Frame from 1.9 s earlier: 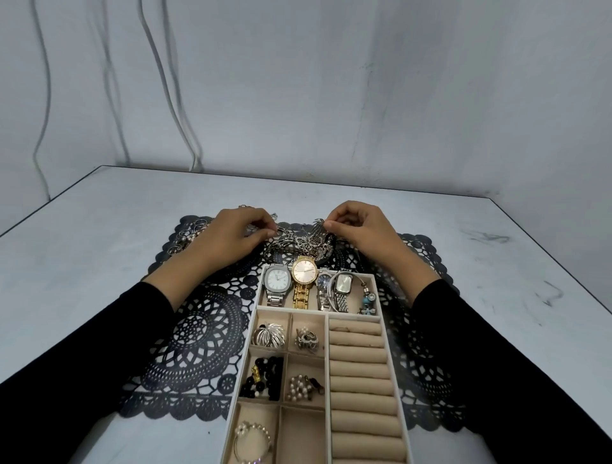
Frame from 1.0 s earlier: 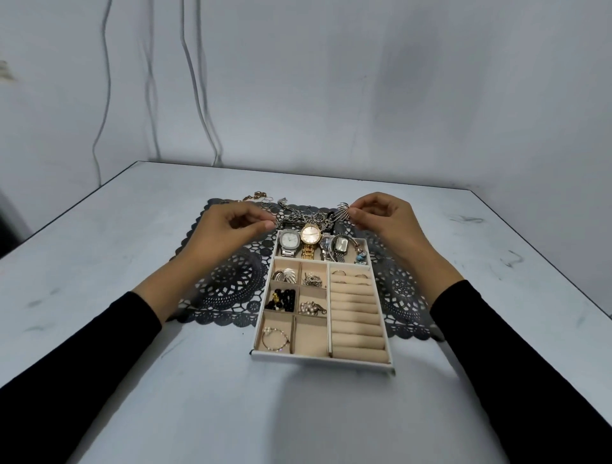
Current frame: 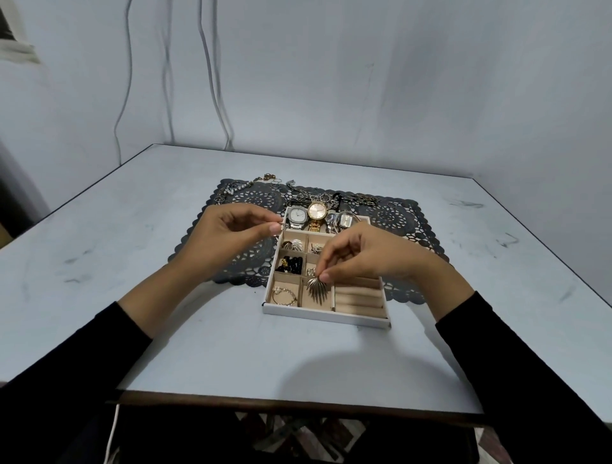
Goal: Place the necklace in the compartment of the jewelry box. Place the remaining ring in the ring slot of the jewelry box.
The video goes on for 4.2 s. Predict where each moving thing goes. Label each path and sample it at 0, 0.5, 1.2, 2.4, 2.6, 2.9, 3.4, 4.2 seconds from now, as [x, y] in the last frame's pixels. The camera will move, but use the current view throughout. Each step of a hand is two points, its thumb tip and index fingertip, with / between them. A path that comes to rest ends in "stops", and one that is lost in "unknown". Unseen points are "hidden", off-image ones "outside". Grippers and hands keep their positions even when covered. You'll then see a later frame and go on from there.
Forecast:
small silver earring: [285, 224] [285, 221] [287, 227] [294, 279] [291, 284] [289, 289] [286, 293] [286, 293]
left hand: [278, 227]/[282, 217] [280, 224]/[281, 216] [282, 231]/[286, 221] [289, 277]/[294, 272] [292, 280]/[292, 275] [290, 285]/[295, 281] [291, 279]/[300, 274] [270, 209]/[266, 189]
right hand: [323, 281]/[317, 274] [321, 287]/[314, 281] [317, 283]/[309, 274] [388, 253]/[389, 252] [387, 253]/[390, 252] [388, 254]/[389, 243] [388, 253]/[389, 242] [378, 220]/[386, 205]

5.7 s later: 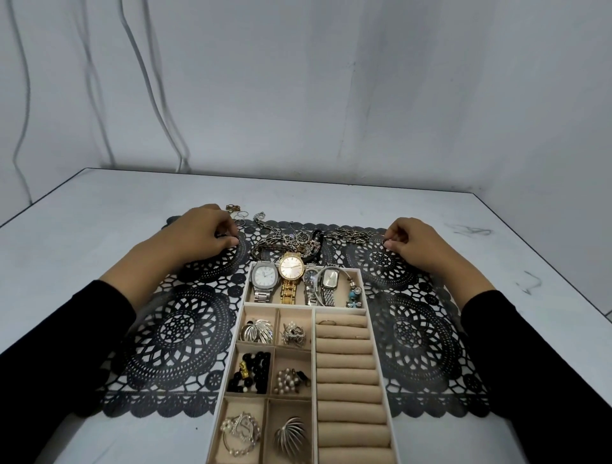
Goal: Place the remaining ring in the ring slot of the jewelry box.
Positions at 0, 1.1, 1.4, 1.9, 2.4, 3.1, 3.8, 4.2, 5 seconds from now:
thin gold ring: [386, 240] [377, 238] [370, 243] [375, 265] [360, 331] [358, 355] stops
thin gold ring: [236, 236] [240, 232] [240, 229] [274, 254] [308, 289] [316, 296] [314, 294] [314, 293] [331, 328]
left hand: [236, 240]/[235, 235] [237, 239]/[238, 235] [235, 233]/[235, 228] [268, 263]/[267, 253] [305, 304]/[304, 292] [314, 310]/[313, 297] [311, 305]/[308, 294] [308, 305]/[308, 294] [329, 339]/[327, 326]
right hand: [385, 243]/[386, 240] [380, 243]/[382, 238] [377, 248]/[376, 239] [387, 277]/[381, 257] [373, 337]/[367, 320] [367, 359]/[357, 352] [368, 353]/[361, 350] [362, 352]/[354, 351] [396, 304]/[396, 281]

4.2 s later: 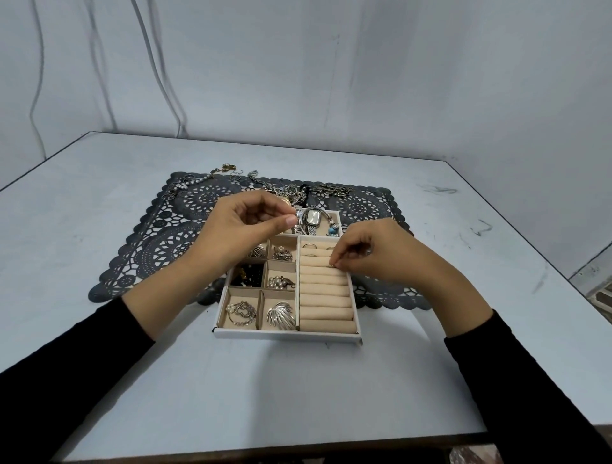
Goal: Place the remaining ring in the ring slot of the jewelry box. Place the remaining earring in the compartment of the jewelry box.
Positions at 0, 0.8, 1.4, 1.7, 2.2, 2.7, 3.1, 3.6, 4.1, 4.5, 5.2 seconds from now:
thin gold ring: [298, 217] [312, 246] [316, 262] [315, 262] [313, 264] stops
left hand: [293, 220]/[293, 213] [309, 247]/[308, 239] [316, 261]/[315, 254] [315, 263]/[316, 255] [313, 262]/[317, 258] [314, 262]/[316, 258] [317, 262]/[316, 259] [243, 194]/[251, 188] [250, 189]/[258, 177] [261, 181]/[267, 172] [262, 182]/[270, 172]
right hand: [336, 264]/[329, 262] [366, 235]/[368, 220] [365, 239]/[371, 224] [365, 239]/[369, 224] [366, 240]/[368, 223] [365, 240]/[369, 223] [366, 239]/[368, 223] [366, 219]/[368, 205] [334, 187]/[331, 178] [297, 182]/[296, 177] [293, 185]/[291, 182]

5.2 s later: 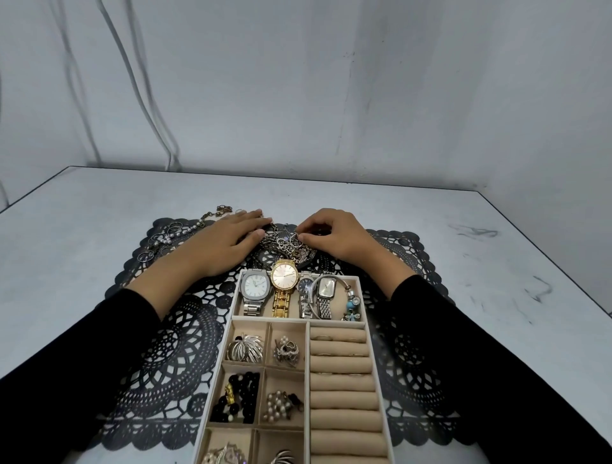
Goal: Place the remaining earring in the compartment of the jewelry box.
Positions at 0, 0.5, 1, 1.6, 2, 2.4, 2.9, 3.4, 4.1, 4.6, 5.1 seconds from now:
silver hoop ring: [295, 239] [305, 230] [310, 223] [313, 219] [329, 210] [336, 214] [327, 223] [320, 228] [297, 308] [283, 350] [285, 350]
small silver openwork ring: hidden hidden [286, 240] [287, 238] [282, 216] [266, 202] [258, 195] [254, 210] [236, 258] stops
left hand: [263, 232]/[272, 216] [263, 232]/[273, 216] [283, 238]/[286, 236] [288, 235]/[285, 233] [280, 217]/[277, 216] [261, 204]/[259, 204] [250, 197]/[252, 198] [245, 214]/[245, 212] [222, 270]/[225, 263] stops
right hand: [300, 235]/[298, 230] [310, 225]/[310, 226] [313, 222]/[313, 220] [316, 217]/[317, 214] [334, 209]/[336, 205] [342, 215]/[343, 209] [334, 224]/[335, 216] [327, 230]/[327, 219] [309, 311]/[304, 292] [286, 346]/[282, 334] [284, 343]/[277, 332]

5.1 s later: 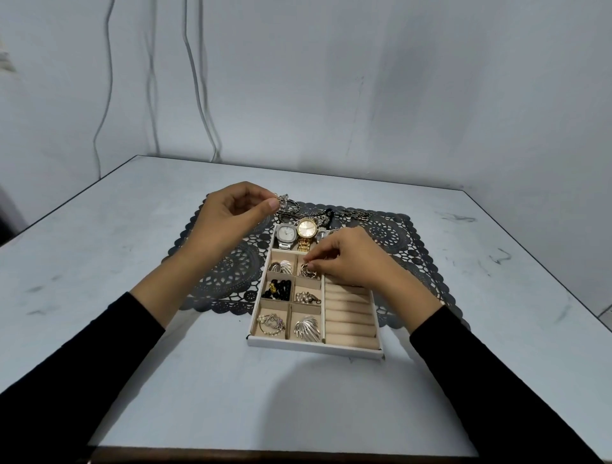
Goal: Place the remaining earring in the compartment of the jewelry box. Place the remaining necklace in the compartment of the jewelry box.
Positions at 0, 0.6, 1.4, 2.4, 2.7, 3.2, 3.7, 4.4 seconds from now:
small silver openwork ring: [283, 200] [283, 211] [286, 257] [282, 266] stops
left hand: [276, 202]/[275, 199] [277, 211]/[278, 209] [284, 254]/[287, 249] [266, 226]/[270, 212] [262, 224]/[263, 209] [291, 209]/[292, 199] [311, 217]/[315, 214] [312, 215]/[317, 213]
right hand: [307, 263]/[303, 258] [358, 236]/[356, 225] [377, 258]/[379, 249] [383, 248]/[386, 237] [380, 235]/[386, 221] [344, 208]/[342, 200] [321, 216]/[318, 212] [328, 217]/[321, 216]

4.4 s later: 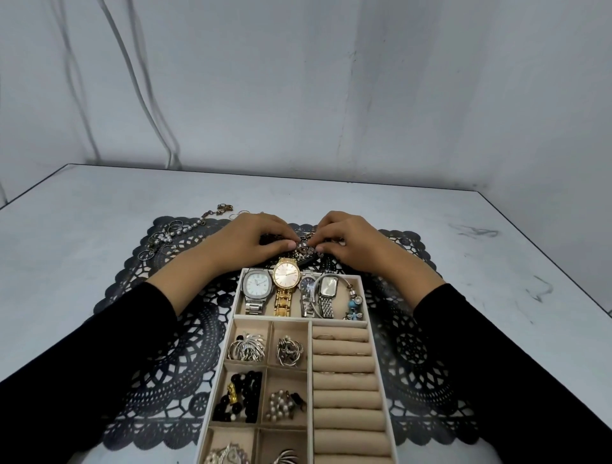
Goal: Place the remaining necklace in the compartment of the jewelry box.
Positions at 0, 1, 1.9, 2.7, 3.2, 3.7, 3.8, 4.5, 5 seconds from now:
ornate metal ring: [308, 247] [330, 221] [329, 212] [326, 191] [314, 196] [307, 227] [305, 243] [287, 343] [288, 350]
silver chain bracelet with dark plate: hidden [300, 257] [290, 214] [256, 191] [224, 200] [214, 210] [212, 206] [208, 196] [214, 196]
left hand: [295, 246]/[301, 240] [294, 253]/[299, 246] [288, 192]/[289, 193] [248, 149]/[250, 146] [213, 138]/[216, 138] [194, 128]/[195, 126] [192, 122]/[193, 119] [188, 104]/[185, 99] [193, 107]/[190, 103]
right hand: [317, 246]/[307, 244] [333, 213]/[331, 214] [334, 207]/[333, 206] [329, 186]/[328, 183] [320, 188]/[320, 184] [315, 220]/[310, 213] [313, 236]/[306, 229] [289, 334]/[284, 327] [289, 335]/[281, 337]

